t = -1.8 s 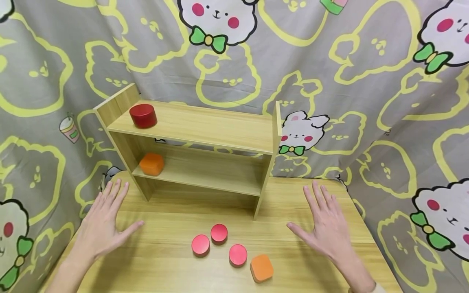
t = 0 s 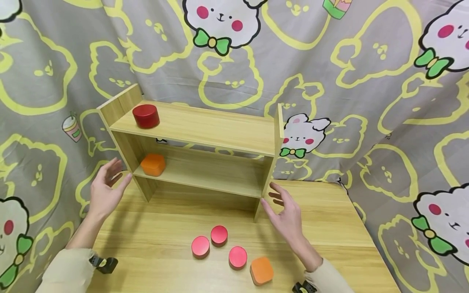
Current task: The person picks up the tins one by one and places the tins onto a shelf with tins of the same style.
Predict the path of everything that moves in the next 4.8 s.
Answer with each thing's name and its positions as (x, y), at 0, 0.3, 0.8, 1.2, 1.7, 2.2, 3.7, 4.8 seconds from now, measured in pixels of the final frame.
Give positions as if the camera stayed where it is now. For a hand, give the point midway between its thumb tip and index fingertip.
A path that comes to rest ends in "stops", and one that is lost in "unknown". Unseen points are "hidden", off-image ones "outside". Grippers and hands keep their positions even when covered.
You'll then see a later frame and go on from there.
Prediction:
wooden two-tier shelf: (200, 152) (200, 152) (200, 152) (201, 151) (201, 151) (205, 152) (221, 152) (233, 151)
left hand: (123, 167) (125, 165) (128, 165) (128, 164) (128, 164) (133, 165) (148, 170) (162, 171)
right hand: (267, 193) (265, 192) (265, 191) (265, 190) (266, 190) (271, 189) (288, 187) (300, 183)

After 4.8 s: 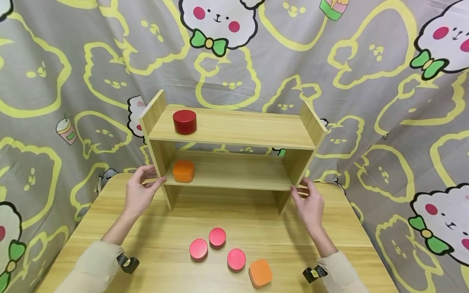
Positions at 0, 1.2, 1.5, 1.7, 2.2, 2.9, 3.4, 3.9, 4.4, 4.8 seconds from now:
left hand: (159, 173) (169, 173) stops
right hand: (298, 184) (304, 181) (304, 185) (303, 193) (292, 213) (269, 253) (261, 269) (259, 276) (260, 276) (263, 269)

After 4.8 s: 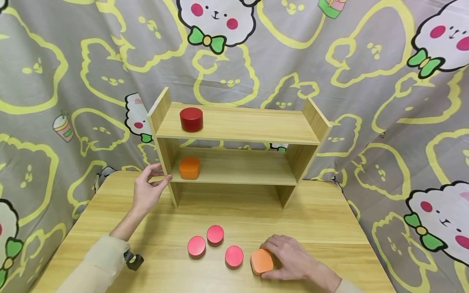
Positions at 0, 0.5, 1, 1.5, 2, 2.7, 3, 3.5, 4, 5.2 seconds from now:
orange square tin: (262, 261) (262, 245) (256, 231) (248, 218) (236, 204) (221, 182) (218, 178) (213, 175) (213, 172) (211, 169)
right hand: (261, 266) (262, 249) (256, 235) (249, 222) (237, 207) (221, 184) (218, 181) (213, 178) (211, 174) (218, 176)

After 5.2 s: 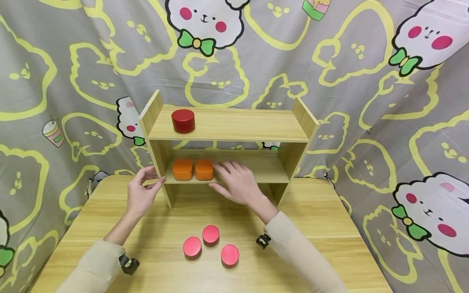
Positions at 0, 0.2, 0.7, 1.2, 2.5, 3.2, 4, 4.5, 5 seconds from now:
red round tin: (230, 256) (230, 256) (230, 256) (230, 256) (230, 256) (229, 255) (232, 251) (233, 236) (232, 226)
right hand: (211, 176) (214, 184) (224, 210) (228, 238) (233, 255) (230, 259) (233, 255) (233, 240) (233, 228)

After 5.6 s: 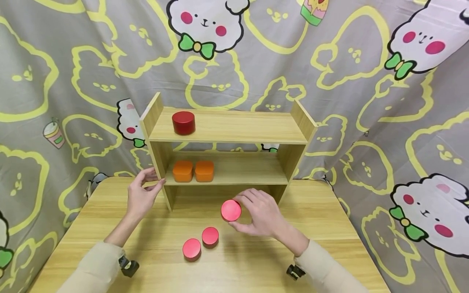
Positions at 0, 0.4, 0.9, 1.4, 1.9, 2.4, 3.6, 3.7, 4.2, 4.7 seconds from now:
red round tin: (231, 211) (230, 200) (228, 184) (223, 166) (217, 149) (215, 137) (211, 129) (210, 129) (210, 125) (209, 123)
right hand: (231, 213) (230, 202) (228, 186) (224, 166) (218, 150) (217, 139) (211, 128) (211, 128) (210, 123) (210, 122)

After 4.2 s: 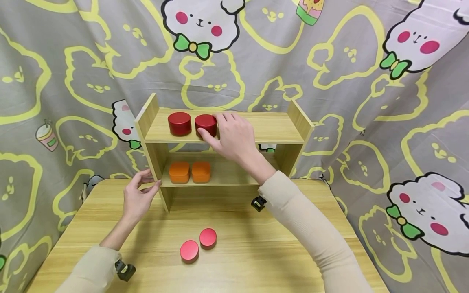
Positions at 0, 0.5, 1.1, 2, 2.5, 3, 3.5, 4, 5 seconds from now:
right hand: (206, 124) (206, 123) (212, 135) (220, 171) (220, 198) (219, 218) (215, 231) (213, 237) (210, 239)

